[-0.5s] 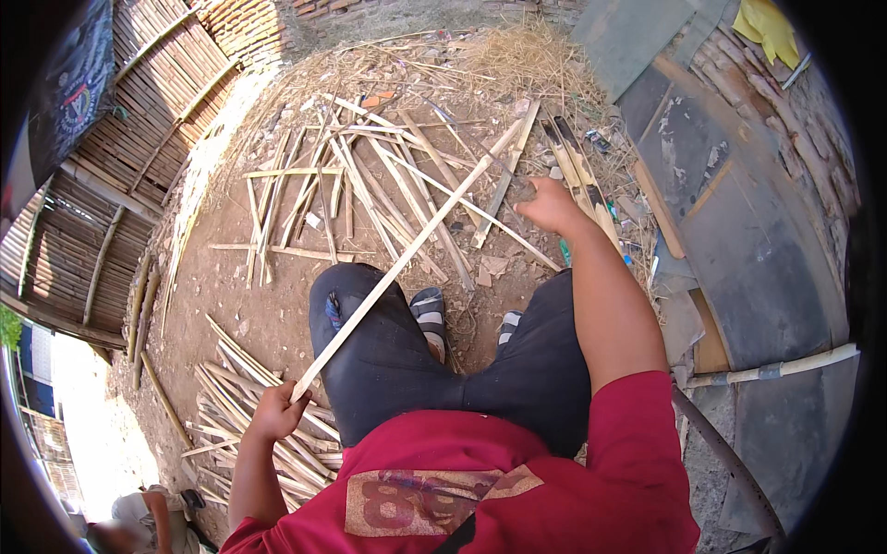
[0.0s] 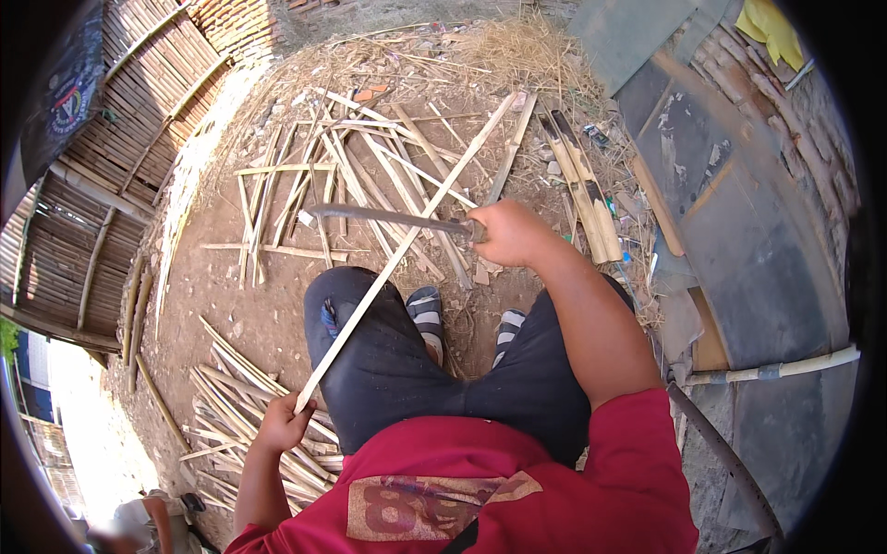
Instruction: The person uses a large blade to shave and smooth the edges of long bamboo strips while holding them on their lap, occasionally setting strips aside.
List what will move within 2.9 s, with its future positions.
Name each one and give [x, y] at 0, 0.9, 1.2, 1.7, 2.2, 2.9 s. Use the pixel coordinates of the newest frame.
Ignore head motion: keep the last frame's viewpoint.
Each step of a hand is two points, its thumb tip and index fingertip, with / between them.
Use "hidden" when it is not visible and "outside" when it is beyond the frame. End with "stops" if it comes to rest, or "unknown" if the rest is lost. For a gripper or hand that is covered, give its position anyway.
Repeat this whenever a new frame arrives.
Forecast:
long pale bamboo strip: [407, 242] [416, 248] [416, 255] [404, 249] [410, 249] [419, 260]
large dark machete: [410, 220] [460, 160] [407, 256] [444, 178] [481, 131] [419, 218]
right hand: [488, 244]/[484, 223] [506, 227]/[503, 213] [484, 249]/[482, 230] [492, 228]/[489, 217] [514, 203]/[514, 186] [488, 237]/[484, 221]

